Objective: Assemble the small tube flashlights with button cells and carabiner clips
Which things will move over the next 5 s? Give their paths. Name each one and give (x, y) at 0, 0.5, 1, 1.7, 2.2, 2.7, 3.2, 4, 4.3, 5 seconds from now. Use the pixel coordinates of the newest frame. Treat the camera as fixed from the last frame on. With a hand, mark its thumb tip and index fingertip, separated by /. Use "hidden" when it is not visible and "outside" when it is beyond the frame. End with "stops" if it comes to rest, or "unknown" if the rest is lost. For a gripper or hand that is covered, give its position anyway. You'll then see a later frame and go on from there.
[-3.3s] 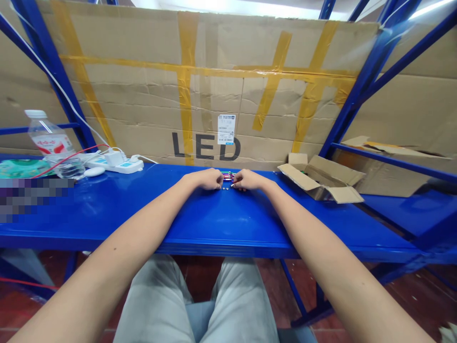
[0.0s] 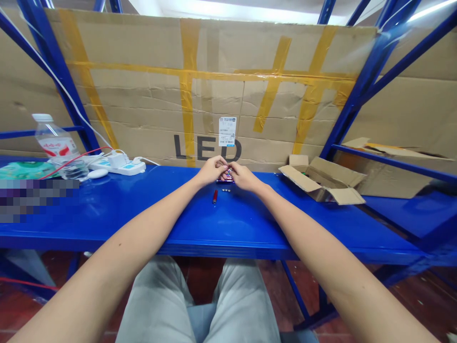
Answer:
red carabiner clip with cap: (228, 166) (229, 168) (230, 168) (237, 190) (238, 193) (238, 195) stops
left hand: (227, 167)/(227, 166) (227, 170)/(229, 169) (227, 173)/(230, 173) (213, 187)/(214, 188) (214, 187)/(215, 190) (214, 188)/(216, 190) (221, 179)/(225, 180) (229, 173)/(231, 173) (230, 174)/(234, 173) (222, 184)/(224, 187)
right hand: (229, 170)/(225, 170) (229, 173)/(227, 173) (230, 174)/(229, 171) (237, 196)/(237, 193) (239, 198)/(238, 195) (239, 199)/(237, 196) (237, 182)/(234, 182) (231, 177)/(233, 172) (231, 176)/(235, 175) (237, 185)/(233, 184)

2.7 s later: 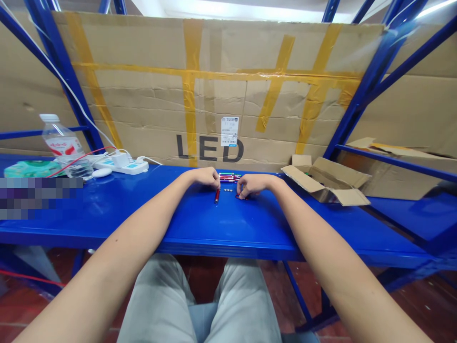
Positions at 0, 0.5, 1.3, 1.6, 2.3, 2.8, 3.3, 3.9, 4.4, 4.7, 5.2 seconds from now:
left hand: (216, 187)/(218, 189) (223, 179)/(227, 179) (230, 173)/(233, 173) (232, 173)/(236, 173) (224, 184)/(226, 186) (225, 181)/(224, 183) (221, 183)/(223, 184) (223, 183)/(221, 186) (223, 183)/(222, 183) (226, 183)/(222, 184) (227, 186)/(223, 186)
right hand: (241, 199)/(239, 196) (239, 181)/(236, 181) (233, 177)/(235, 171) (233, 176)/(236, 175) (239, 185)/(235, 184) (235, 180)/(233, 179) stops

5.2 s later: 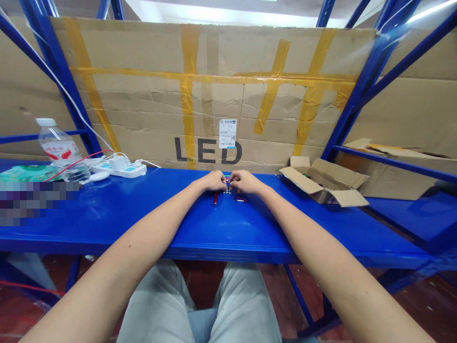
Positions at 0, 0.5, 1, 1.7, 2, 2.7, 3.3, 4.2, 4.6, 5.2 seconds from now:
purple flashlight tube: (224, 184) hidden hidden (211, 197) stops
purple carabiner clip with cap: (231, 183) (235, 179) (234, 180) (234, 180) (233, 180) (229, 172) (232, 168) (244, 190) (243, 193) (241, 196)
left hand: (226, 189)/(222, 188) (212, 185)/(212, 184) (210, 191)/(207, 188) (211, 195)/(211, 191) (212, 196)/(212, 192) (227, 172)/(227, 171) (230, 166)/(228, 165) (211, 183)/(211, 183) (208, 187)/(210, 189) (212, 186)/(213, 187)
right hand: (232, 185)/(230, 184) (234, 180)/(233, 179) (235, 182)/(234, 182) (235, 183)/(233, 183) (235, 183)/(233, 183) (225, 174)/(227, 175) (232, 167)/(233, 167) (244, 189)/(245, 192) (242, 194)/(249, 194) (241, 197)/(247, 196)

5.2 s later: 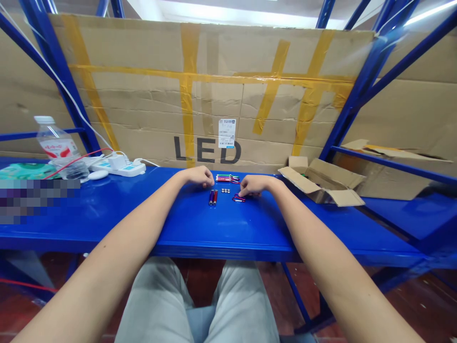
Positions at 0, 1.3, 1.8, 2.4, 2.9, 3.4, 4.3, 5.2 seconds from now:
left hand: (211, 185)/(212, 186) (230, 174)/(232, 175) (229, 177)/(227, 180) (227, 180)/(225, 183) (222, 185)/(222, 186) stops
right hand: (240, 196)/(246, 196) (233, 176)/(233, 179) (230, 178)/(230, 183) (233, 180)/(233, 183) (234, 180)/(233, 183) (234, 176)/(233, 179) (228, 184)/(230, 185) (231, 185)/(231, 185)

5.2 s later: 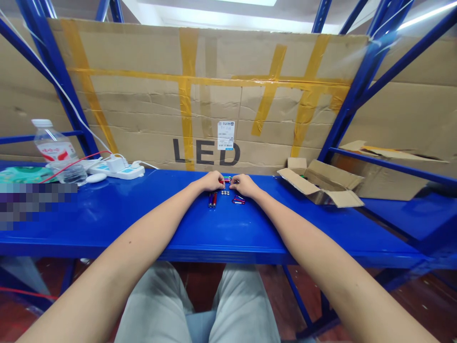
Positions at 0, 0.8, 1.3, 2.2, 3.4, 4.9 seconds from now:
red flashlight tube: (222, 184) (223, 184) (223, 184) hidden (206, 200) (207, 199)
metallic carabiner clip with cap: (231, 184) (231, 185) (232, 184) (237, 179) (234, 179) (226, 173)
right hand: (230, 187)/(231, 187) (229, 188)/(229, 189) (232, 188)/(228, 189) (237, 179)/(231, 181) (240, 183)/(230, 183) (227, 179)/(223, 176)

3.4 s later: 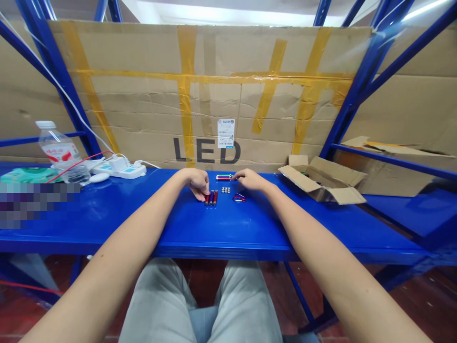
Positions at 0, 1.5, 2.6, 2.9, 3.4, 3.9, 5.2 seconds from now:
metallic carabiner clip with cap: (234, 177) (226, 171) (243, 192) stops
pinkish-red flashlight with carabiner: (224, 179) (224, 179) (224, 179) (224, 179) (224, 179) (231, 177) (230, 170)
left hand: (208, 197)/(208, 194) (226, 171)/(226, 172) (204, 189)/(205, 190) (205, 189)/(207, 191) (207, 180)/(207, 182) (228, 180)/(229, 180) (231, 168)/(229, 168)
right hand: (241, 180)/(231, 181) (227, 177)/(223, 174) (242, 191)/(245, 193) (242, 192)/(244, 193) (242, 193)/(242, 194) (243, 180)/(241, 180) (233, 171)/(230, 176)

